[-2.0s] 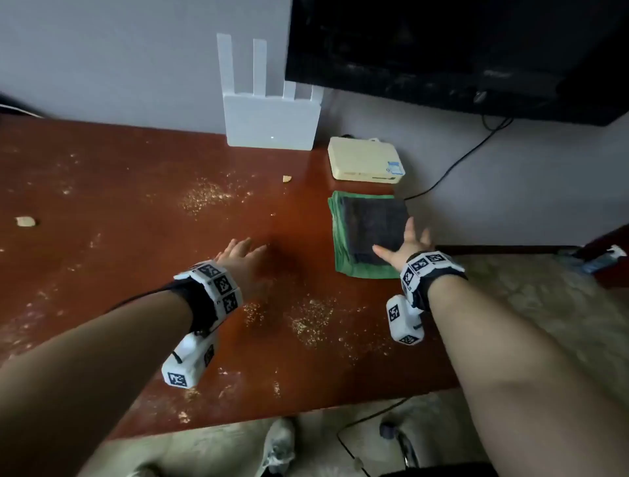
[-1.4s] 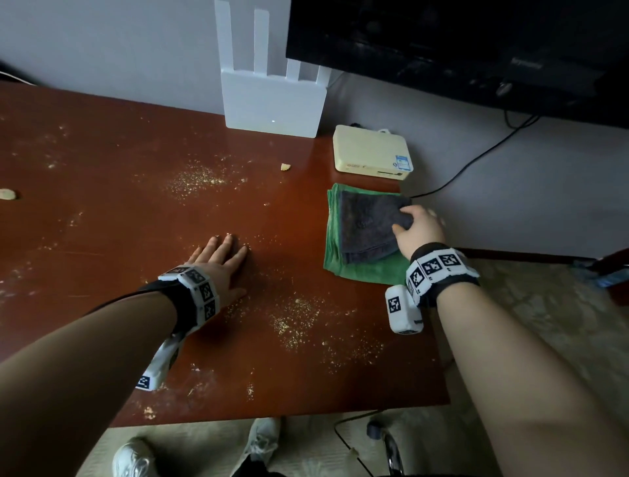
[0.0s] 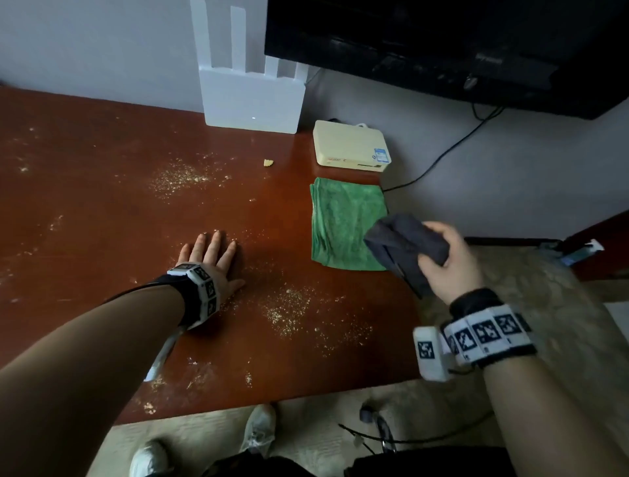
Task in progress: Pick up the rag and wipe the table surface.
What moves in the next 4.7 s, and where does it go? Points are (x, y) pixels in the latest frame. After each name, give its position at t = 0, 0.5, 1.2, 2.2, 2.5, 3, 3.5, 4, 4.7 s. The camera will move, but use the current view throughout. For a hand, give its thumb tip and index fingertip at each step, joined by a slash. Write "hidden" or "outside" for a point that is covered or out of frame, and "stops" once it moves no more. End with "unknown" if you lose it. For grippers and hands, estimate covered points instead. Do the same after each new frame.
dark gray rag: (404, 248) (384, 299) (339, 310) (325, 302) (250, 317) (400, 325) (412, 327) (302, 284) (265, 249)
left hand: (246, 279)/(234, 239) (228, 313)/(231, 268) (217, 330)/(221, 286) (180, 335)/(176, 284) (179, 336)/(175, 285) (191, 331)/(178, 281) (199, 332)/(182, 277) (179, 337)/(176, 279) (145, 323)/(130, 269)
right hand: (422, 255)/(421, 226) (370, 319)/(403, 296) (329, 333)/(349, 298) (327, 331)/(344, 294) (255, 357)/(262, 306) (386, 353)/(417, 330) (399, 352)/(427, 328) (303, 317)/(320, 278) (265, 282)/(276, 243)

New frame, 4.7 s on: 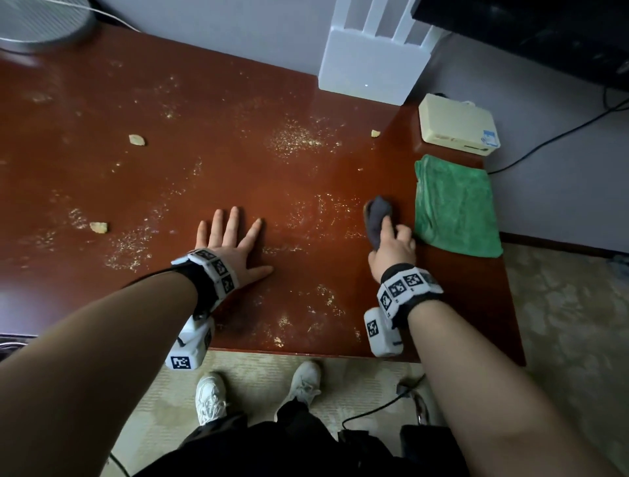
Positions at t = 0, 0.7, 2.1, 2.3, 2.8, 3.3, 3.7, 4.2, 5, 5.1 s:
dark gray rag: (377, 219) (317, 225) (377, 150) (350, 166) (390, 125) (357, 114) (313, 122) (306, 155) (341, 147) (325, 164)
left hand: (273, 269)/(260, 220) (273, 269)/(260, 220) (283, 215)/(259, 172) (288, 212)/(260, 168) stops
right hand: (375, 250)/(387, 215) (337, 250)/(325, 216) (380, 174)/(391, 148) (362, 190)/(359, 161) (392, 147)/(395, 126) (367, 132)/(368, 109) (336, 131)/(326, 106) (327, 158)/(305, 140) (351, 173)/(350, 144) (341, 192)/(333, 159)

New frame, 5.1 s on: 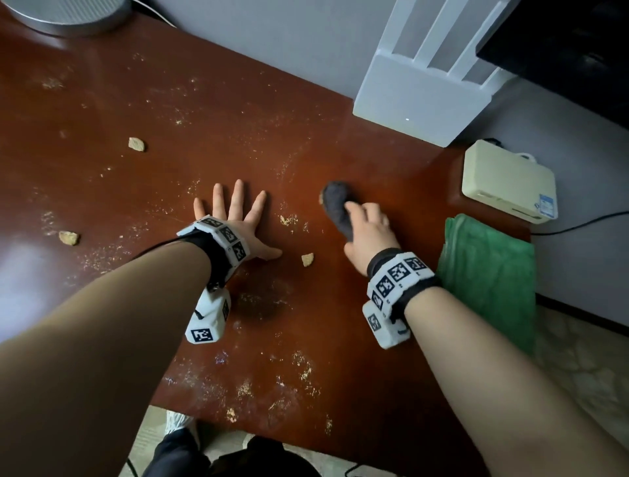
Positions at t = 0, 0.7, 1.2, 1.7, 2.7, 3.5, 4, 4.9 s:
dark gray rag: (337, 206) (280, 251) (295, 263) (255, 298) (259, 366) (153, 315) (246, 264) (245, 209)
left hand: (283, 257)/(264, 195) (217, 314)/(215, 252) (185, 348)/(200, 278) (179, 355)/(199, 281) (130, 357)/(153, 288) (102, 342)/(123, 273) (104, 340)/(122, 269) (156, 251)/(157, 193)
right hand: (350, 241)/(349, 201) (308, 274)/(294, 241) (315, 290)/(313, 253) (260, 336)/(278, 294) (232, 404)/(272, 373) (151, 359)/(179, 311) (238, 305)/(265, 267) (264, 235)/(272, 197)

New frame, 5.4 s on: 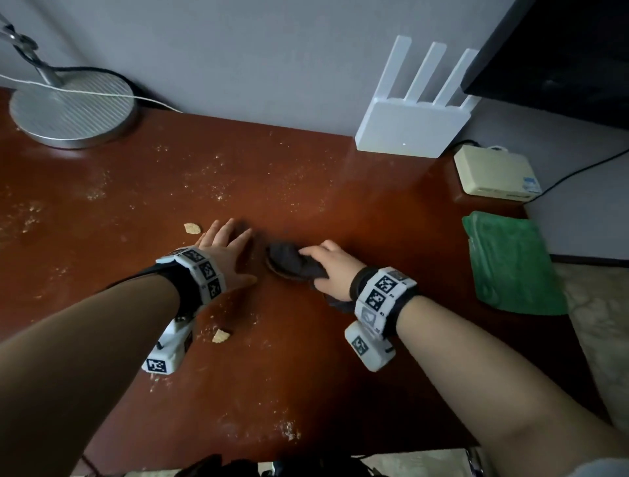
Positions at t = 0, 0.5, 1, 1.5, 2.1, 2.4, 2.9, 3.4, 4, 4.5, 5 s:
dark gray rag: (293, 262) (304, 221) (304, 182) (301, 154) (260, 159) (289, 130) (223, 142) (180, 140) (158, 128) (186, 167) (196, 214)
left hand: (258, 278)/(252, 227) (262, 251)/(245, 197) (261, 248)/(242, 195) (264, 247)/(245, 191) (263, 246)/(245, 189) (238, 232)/(237, 189) (145, 234)/(116, 193) (147, 239)/(117, 195) (147, 240)/(114, 194) (148, 246)/(114, 194) (143, 257)/(117, 212)
right hand: (316, 276)/(301, 247) (319, 244)/(312, 214) (317, 205)/(312, 179) (311, 176)/(311, 151) (276, 176)/(266, 154) (290, 148)/(295, 128) (243, 157)/(235, 129) (200, 141)/(187, 122) (181, 135)/(166, 117) (209, 165)/(192, 149) (225, 213)/(202, 193)

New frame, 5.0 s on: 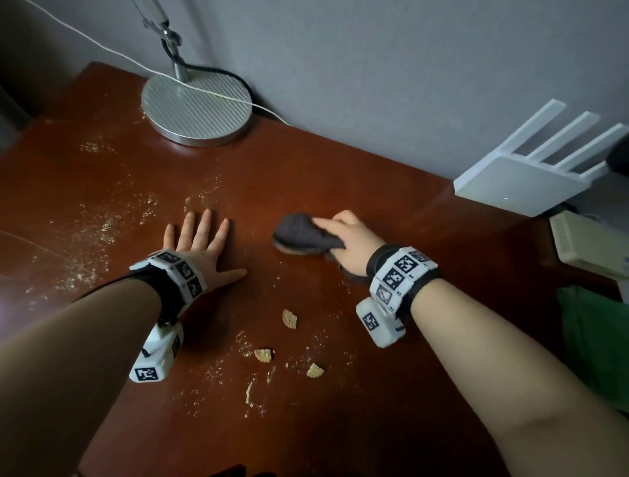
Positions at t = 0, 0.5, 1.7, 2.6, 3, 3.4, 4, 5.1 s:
dark gray rag: (304, 236) (322, 286) (406, 358) (328, 432) (355, 438) (241, 398) (240, 387) (249, 277)
left hand: (249, 272)/(228, 219) (241, 339)/(226, 289) (247, 389)/(229, 337) (178, 453)/(188, 380) (177, 454)/(188, 380) (172, 468)/(186, 380) (172, 469)/(186, 379) (123, 442)/(83, 344)
right hand: (334, 242)/(312, 217) (356, 293)/(329, 264) (417, 392)/(424, 346) outside/(351, 430) outside/(382, 442) (243, 445)/(277, 386) (258, 427)/(261, 367) (274, 312)/(265, 266)

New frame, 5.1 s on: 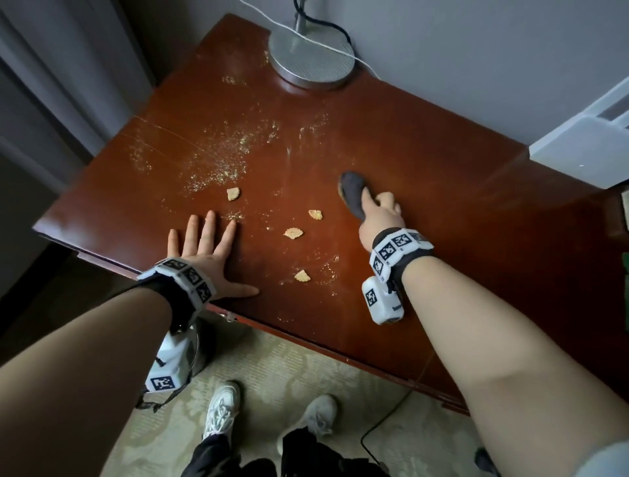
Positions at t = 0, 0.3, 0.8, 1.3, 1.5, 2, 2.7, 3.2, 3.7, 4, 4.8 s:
dark gray rag: (353, 194) (314, 217) (283, 241) (362, 251) (310, 253) (285, 255) (241, 235) (232, 242) (285, 195) (354, 125) (265, 117)
triangular cracker piece: (303, 276) (303, 276) (303, 276) (303, 276) (297, 275) (256, 264) (190, 238) stops
oblong cracker piece: (316, 213) (316, 213) (316, 213) (316, 213) (316, 213) (266, 277) (207, 263) stops
rounded cracker piece: (293, 233) (293, 233) (293, 233) (293, 233) (293, 233) (203, 278) (185, 263) stops
left hand: (262, 291)/(232, 220) (260, 293)/(232, 221) (258, 292)/(233, 221) (258, 292)/(235, 222) (240, 293)/(238, 231) (178, 272)/(175, 213) (174, 275)/(174, 214) (172, 276)/(173, 213) (173, 221)/(170, 169) (207, 182)/(188, 138) (206, 183)/(188, 137)
right hand: (371, 223)/(366, 187) (344, 223)/(323, 196) (326, 238)/(282, 222) (361, 282)/(374, 242) (315, 285)/(329, 246) (266, 286)/(304, 256) (233, 269)/(265, 233) (235, 278)/(249, 236) (297, 224)/(298, 189) (354, 148)/(367, 127) (287, 140)/(272, 110)

